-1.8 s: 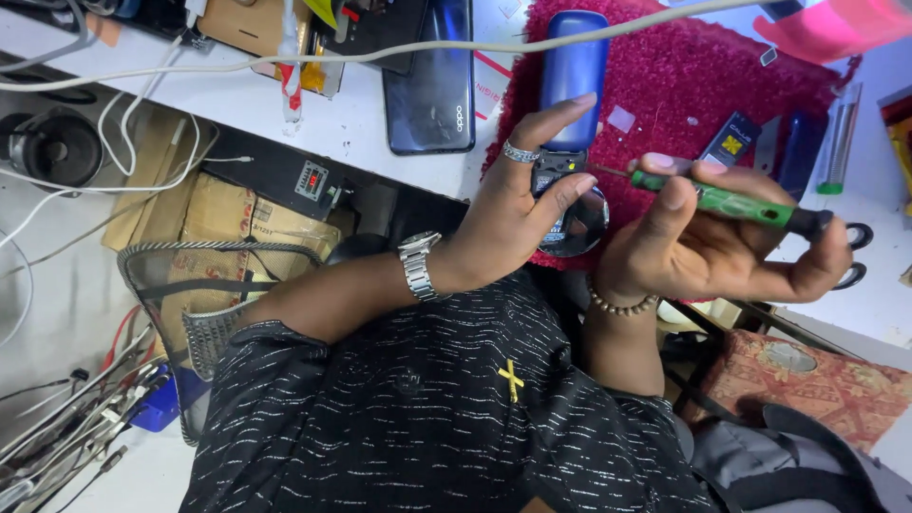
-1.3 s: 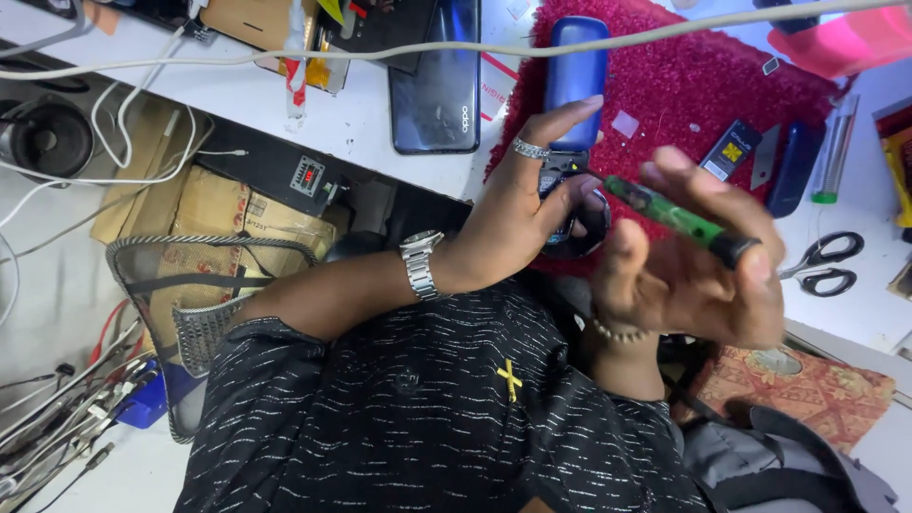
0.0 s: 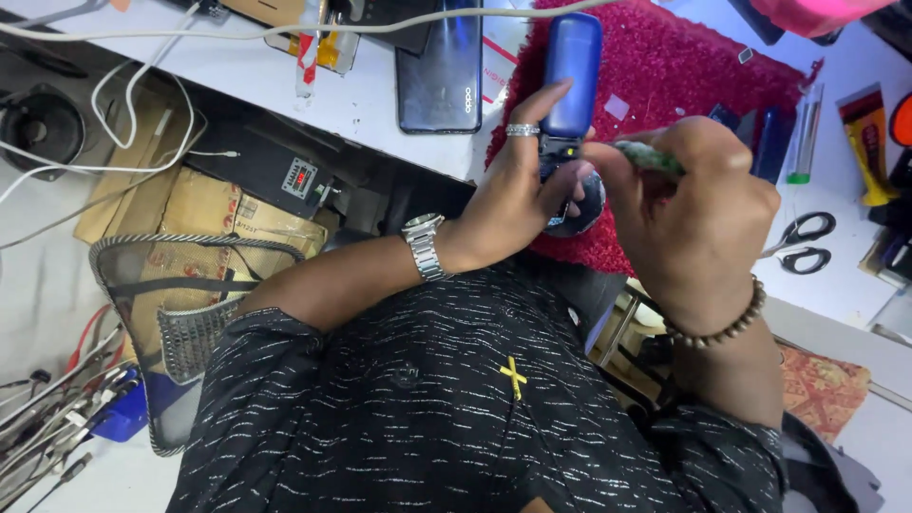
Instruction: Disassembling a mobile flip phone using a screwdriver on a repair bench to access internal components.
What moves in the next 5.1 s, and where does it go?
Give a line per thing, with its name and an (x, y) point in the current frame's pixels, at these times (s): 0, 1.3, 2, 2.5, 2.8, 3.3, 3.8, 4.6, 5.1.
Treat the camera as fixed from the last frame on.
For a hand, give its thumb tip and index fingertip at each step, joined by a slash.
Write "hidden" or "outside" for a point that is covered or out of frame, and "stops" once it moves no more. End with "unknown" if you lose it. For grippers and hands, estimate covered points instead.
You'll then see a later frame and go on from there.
blue flip phone: (566, 123) (576, 123) (548, 119) (602, 159) (595, 160) (594, 160) (587, 152) (577, 149) (580, 165)
green screwdriver: (644, 157) (730, 213) (807, 182) (793, 183) (783, 184) (765, 186) stops
small green and white chip: hidden hidden hidden hidden hidden hidden (602, 236) (597, 249) (598, 266)
left hand: (586, 170)/(568, 90) (588, 170)/(566, 84) (556, 135)/(551, 61) (559, 139)/(640, 178) (555, 151)/(632, 131) (556, 160)/(631, 162) (548, 142)/(627, 167) (530, 124)/(618, 161) (532, 141)/(620, 173)
right hand: (591, 150)/(670, 123) (661, 164)/(812, 232) (772, 167)/(838, 151) (736, 53)/(745, 80) (748, 61)/(754, 103) (715, 172)/(735, 178) (601, 239)/(616, 241) (601, 252)/(613, 255) (601, 275)/(613, 274)

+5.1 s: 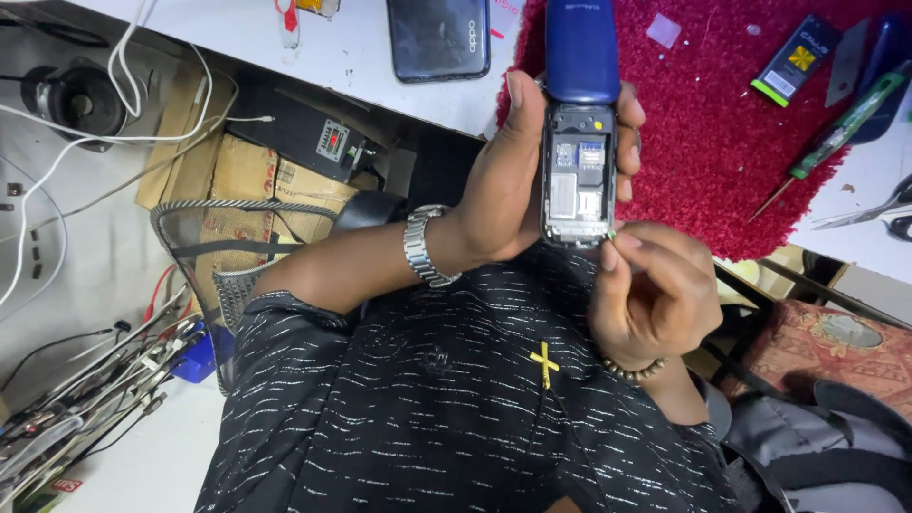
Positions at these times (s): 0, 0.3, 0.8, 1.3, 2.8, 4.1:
blue flip phone: (581, 111) (580, 138) (574, 146) (577, 151) (578, 132) (588, 129)
small green and white chip: (613, 237) (616, 266) (618, 269) (620, 265) (585, 269) (566, 266)
left hand: (518, 84)/(637, 120) (519, 118)/(636, 143) (516, 116)/(629, 147) (520, 114)/(631, 150) (504, 97)/(638, 157) (512, 109)/(647, 176)
right hand: (616, 247)/(630, 246) (620, 281)/(633, 273) (621, 287)/(639, 280) (627, 284)/(651, 280) (587, 287)/(603, 283) (566, 285)/(582, 280)

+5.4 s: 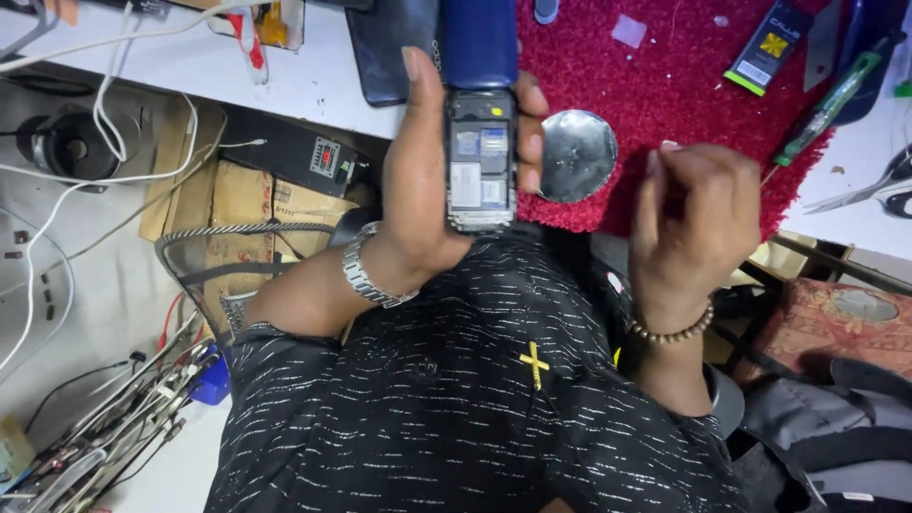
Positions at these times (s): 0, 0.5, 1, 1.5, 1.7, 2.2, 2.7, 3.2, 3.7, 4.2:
blue flip phone: (480, 93) (512, 143) (522, 177) (517, 172) (519, 149) (556, 143) (519, 93) (509, 36) (568, 27) (570, 26)
green screwdriver: (818, 120) (818, 120) (818, 120) (818, 120) (818, 120) (818, 120) (818, 120) (861, 82) (840, 162) (828, 170)
small green and white chip: (668, 145) (634, 142) stops
left hand: (412, 62)/(532, 97) (445, 109)/(567, 123) (442, 154)/(570, 172) (446, 169)/(560, 164) (437, 173)/(565, 142) (458, 159)/(547, 176) (461, 81)/(563, 96) (461, 14)/outside outside/(621, 14) outside/(619, 39)
right hand: (656, 153)/(667, 158) (561, 265)/(607, 239) (584, 269)/(591, 242) (568, 262)/(593, 259) (556, 269)/(568, 271) (545, 264)/(552, 291) (541, 224)/(548, 213) (826, 84)/(876, 73) (840, 157)/(888, 174) (854, 191)/(867, 169)

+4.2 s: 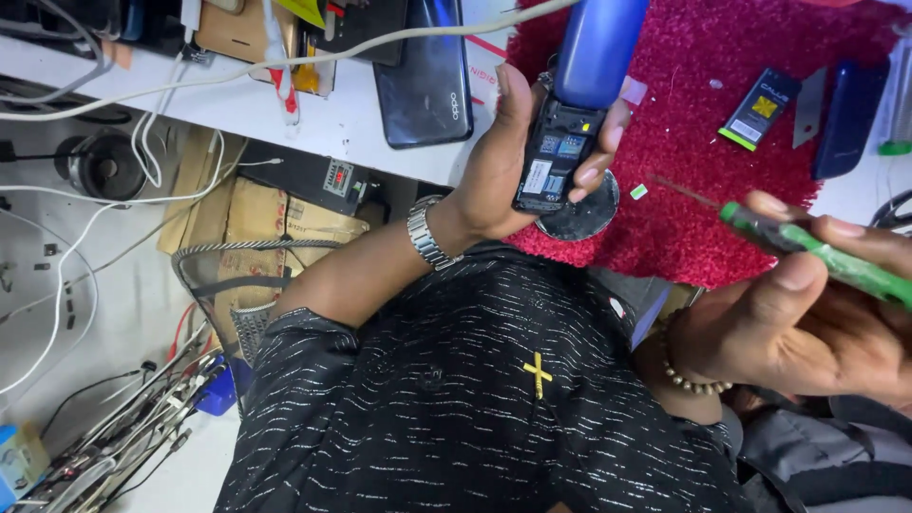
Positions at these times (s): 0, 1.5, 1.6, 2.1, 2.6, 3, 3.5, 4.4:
green screwdriver: (805, 248) (776, 117) (751, 107) (716, 173) (769, 217) (688, 242) (601, 198) (666, 169)
left hand: (508, 73)/(626, 108) (528, 72)/(637, 97) (530, 72)/(634, 104) (532, 75)/(643, 95) (501, 69)/(614, 117) (502, 77)/(623, 95) (515, 71)/(614, 128) (523, 80)/(610, 135)
right hand: (830, 265)/(844, 240) (731, 94)/(741, 79) (714, 83)/(731, 67) (702, 131)/(705, 124) (755, 193)/(770, 160) (765, 277)/(827, 255) (707, 212)/(744, 222) (675, 133)/(735, 134)

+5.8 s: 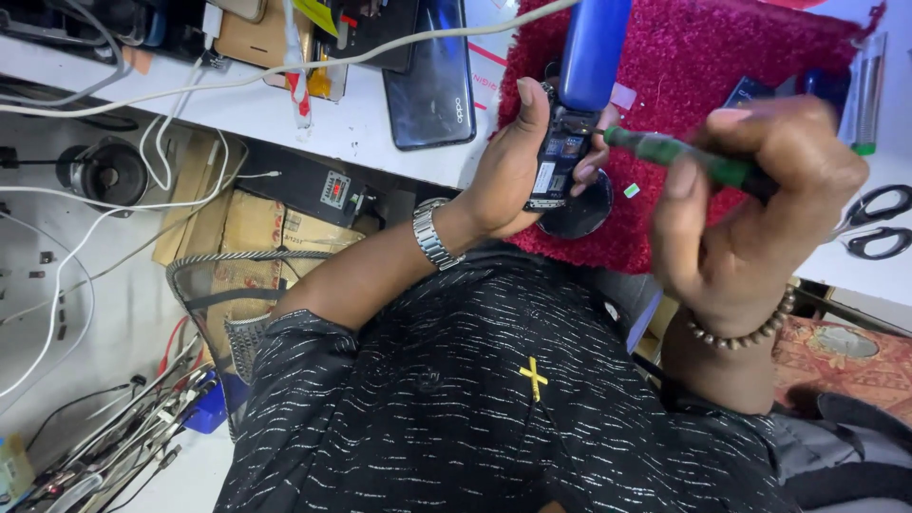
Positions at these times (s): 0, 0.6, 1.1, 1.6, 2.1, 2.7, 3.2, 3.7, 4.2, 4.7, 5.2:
blue flip phone: (580, 103) (580, 104) (574, 97) (595, 104) stops
green screwdriver: (678, 155) (671, 162) (737, 165) (744, 163) (743, 212) (701, 176) (696, 169) (698, 169) (707, 176) (785, 180) (743, 210)
left hand: (529, 84)/(608, 135) (528, 83)/(605, 138) (531, 82)/(613, 108) (594, 112)/(650, 102) (544, 81)/(653, 108) (538, 91)/(647, 105) (532, 83)/(646, 102) (531, 81)/(648, 101) (534, 85)/(649, 101) (539, 83)/(650, 96) (550, 82)/(650, 97)
right hand: (688, 157)/(721, 137) (699, 151)/(734, 161) (799, 164)/(822, 175) (798, 157)/(801, 180) (797, 216)/(815, 240) (693, 166)/(743, 160) (688, 181)/(772, 157) (697, 179)/(769, 149) (726, 183)/(757, 174) (822, 192)/(851, 190) (765, 225)/(789, 231)

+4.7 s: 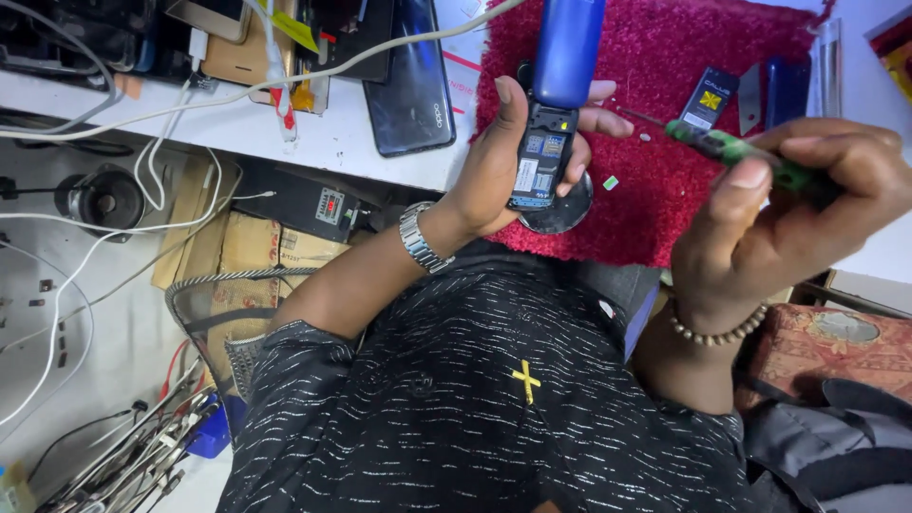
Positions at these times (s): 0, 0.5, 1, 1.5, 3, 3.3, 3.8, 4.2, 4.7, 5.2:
blue flip phone: (556, 100) (561, 103) (547, 100) (545, 99) (537, 93) (534, 94) (537, 94) (545, 94) (556, 97) (548, 98)
green screwdriver: (734, 152) (703, 187) (582, 239) (576, 238) (570, 232) (570, 231) (584, 235) (702, 196) (676, 155) (644, 257)
left hand: (505, 82)/(615, 90) (515, 81)/(615, 91) (498, 75)/(599, 89) (491, 74)/(596, 90) (481, 66)/(589, 82) (480, 65)/(587, 81) (483, 66)/(590, 85) (494, 72)/(598, 81) (509, 76)/(611, 91) (506, 76)/(601, 97)
right hand: (765, 159)/(796, 158) (723, 199)/(748, 203) (595, 254)/(623, 261) (586, 251)/(614, 260) (563, 253)/(602, 233) (561, 255)/(619, 228) (589, 241)/(613, 238) (736, 214)/(776, 213) (690, 154)/(718, 154) (674, 252)/(693, 257)

